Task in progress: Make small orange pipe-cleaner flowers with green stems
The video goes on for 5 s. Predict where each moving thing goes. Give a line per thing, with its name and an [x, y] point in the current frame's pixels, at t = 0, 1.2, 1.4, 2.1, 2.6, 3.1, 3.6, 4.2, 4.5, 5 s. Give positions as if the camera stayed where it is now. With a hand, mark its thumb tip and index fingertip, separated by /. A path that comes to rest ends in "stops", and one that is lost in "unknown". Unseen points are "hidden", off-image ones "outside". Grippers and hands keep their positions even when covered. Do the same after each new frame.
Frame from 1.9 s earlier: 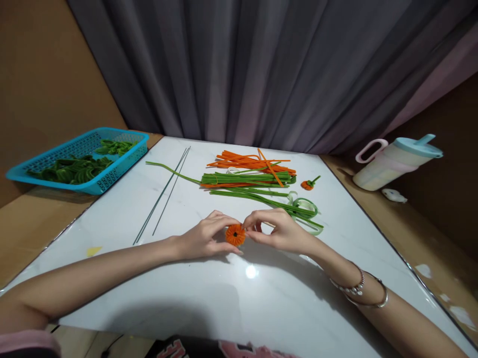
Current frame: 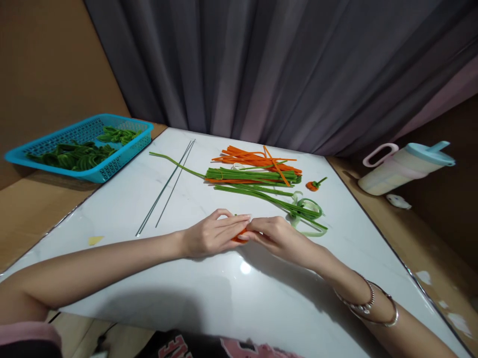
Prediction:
orange pipe-cleaner flower with green stem: [240, 236] [242, 225] [241, 226] [239, 223] [241, 220] [242, 219] [242, 220] [242, 223] stops
left hand: [242, 242]/[254, 225] [238, 229]/[236, 225] [237, 230]/[233, 233] [238, 229]/[236, 233] [235, 225]/[239, 227] [237, 226]/[245, 221] [237, 226]/[246, 222] [236, 227]/[245, 224] [236, 230]/[246, 228] [236, 228]/[242, 227]
right hand: [244, 234]/[244, 242] [250, 227]/[247, 234] [247, 228]/[244, 231] [250, 225]/[237, 226] [260, 229]/[238, 219] [249, 224]/[245, 218] [252, 225]/[243, 221] [251, 228]/[242, 224] [247, 231]/[241, 227] [249, 233]/[241, 229]

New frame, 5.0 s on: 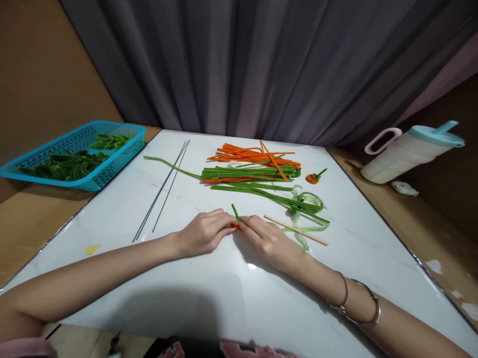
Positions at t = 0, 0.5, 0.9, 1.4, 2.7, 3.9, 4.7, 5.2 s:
orange pipe-cleaner flower with green stem: [238, 225] [237, 224] [237, 224] [239, 217] [240, 224] [243, 243] [241, 244] [241, 250]
left hand: [232, 228]/[238, 226] [231, 228]/[234, 231] [231, 229]/[235, 229] [238, 227]/[237, 221] [239, 223]/[239, 237] [246, 243]/[246, 243] [241, 244]/[229, 252] [237, 246]/[242, 250]
right hand: [246, 232]/[238, 229] [245, 233]/[241, 233] [246, 232]/[239, 232] [243, 219]/[242, 223] [241, 228]/[244, 235] [222, 263]/[221, 237] [224, 268]/[227, 225] [222, 267]/[206, 222]

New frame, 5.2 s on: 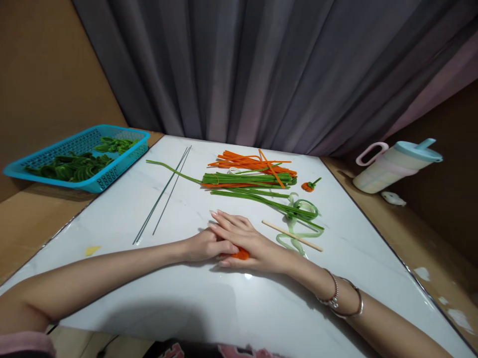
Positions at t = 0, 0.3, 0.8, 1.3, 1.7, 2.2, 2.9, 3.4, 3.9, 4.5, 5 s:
orange pipe-cleaner flower with green stem: [240, 254] [238, 257] [235, 237] [236, 237] [237, 230] [239, 235] [241, 246] [245, 242] [243, 240] [245, 235] [247, 232]
left hand: [237, 249]/[240, 253] [234, 254]/[245, 252] [232, 236]/[224, 246] [233, 235]/[220, 246] [236, 228]/[231, 240] [240, 234]/[234, 247] [239, 248]/[230, 258] [244, 246]/[241, 242] [240, 249]/[247, 232] [228, 244]/[250, 221] [236, 241]/[251, 215]
right hand: [222, 269]/[207, 225] [222, 275]/[208, 223] [236, 248]/[236, 237] [240, 249]/[231, 222] [240, 245]/[232, 219] [246, 247]/[237, 219] [246, 256]/[236, 240] [245, 254]/[247, 239] [246, 250]/[247, 236] [257, 238]/[251, 243] [250, 240]/[247, 223]

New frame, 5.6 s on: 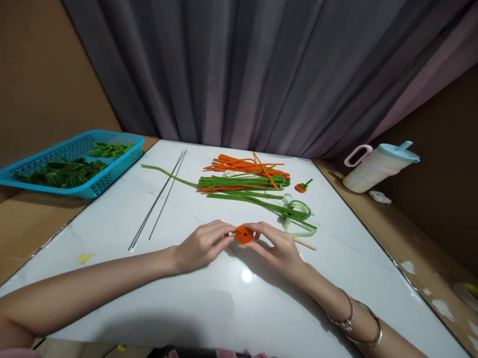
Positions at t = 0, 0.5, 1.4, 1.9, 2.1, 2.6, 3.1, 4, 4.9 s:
orange pipe-cleaner flower with green stem: [244, 235] [244, 236] [244, 240] [245, 237] [244, 240] [244, 238] [239, 235] [237, 239] [238, 246]
left hand: [231, 238]/[240, 232] [230, 240]/[241, 236] [228, 244]/[241, 241] [231, 242]/[241, 239] [230, 245]/[241, 242] [232, 234]/[237, 235] [241, 237]/[240, 230] [232, 245]/[245, 229] [232, 248]/[247, 235]
right hand: [246, 243]/[244, 229] [245, 244]/[243, 232] [247, 245]/[239, 235] [248, 244]/[240, 231] [246, 247]/[240, 233] [248, 244]/[243, 233] [247, 245]/[242, 230] [252, 241]/[240, 234] [250, 241]/[237, 239]

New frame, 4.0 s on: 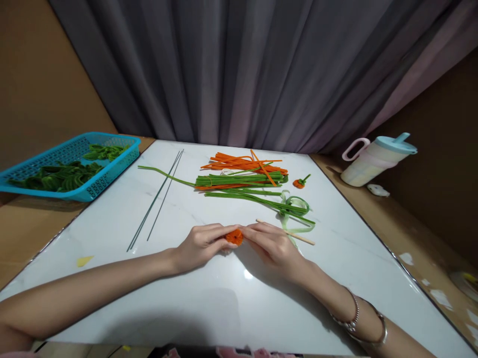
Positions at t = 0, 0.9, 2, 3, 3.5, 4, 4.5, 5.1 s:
orange pipe-cleaner flower with green stem: [235, 237] [236, 244] [238, 238] [236, 248] [238, 243] [237, 244] [239, 248] [238, 250]
left hand: [230, 243]/[242, 226] [230, 246]/[244, 232] [231, 243]/[242, 226] [233, 250]/[239, 245] [235, 249]/[237, 245] [234, 249]/[239, 248] [231, 246]/[243, 249] [229, 248]/[240, 252]
right hand: [250, 238]/[238, 232] [247, 239]/[235, 237] [248, 242]/[237, 224] [248, 248]/[237, 246] [250, 246]/[237, 238] [250, 246]/[235, 240] [252, 249]/[234, 240] [251, 252]/[234, 245]

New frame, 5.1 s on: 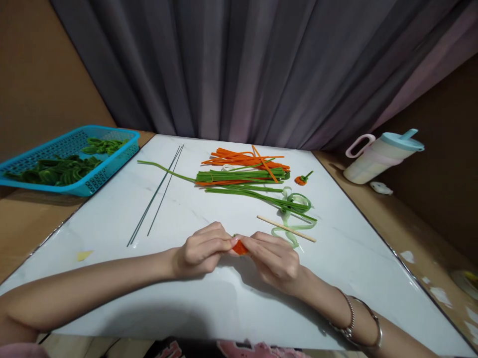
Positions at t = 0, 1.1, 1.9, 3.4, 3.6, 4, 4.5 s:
orange pipe-cleaner flower with green stem: [240, 247] [239, 243] [240, 239] [245, 235] [242, 234] [242, 239] [245, 243]
left hand: [230, 245]/[242, 249] [229, 242]/[233, 253] [233, 242]/[237, 245] [240, 231]/[241, 231] [239, 231]/[239, 227] [241, 239]/[234, 226] [242, 241]/[232, 227]
right hand: [253, 249]/[235, 242] [252, 246]/[236, 239] [252, 243]/[239, 232] [240, 243]/[239, 221] [237, 249]/[234, 221] [238, 249]/[234, 227] [239, 248]/[234, 236]

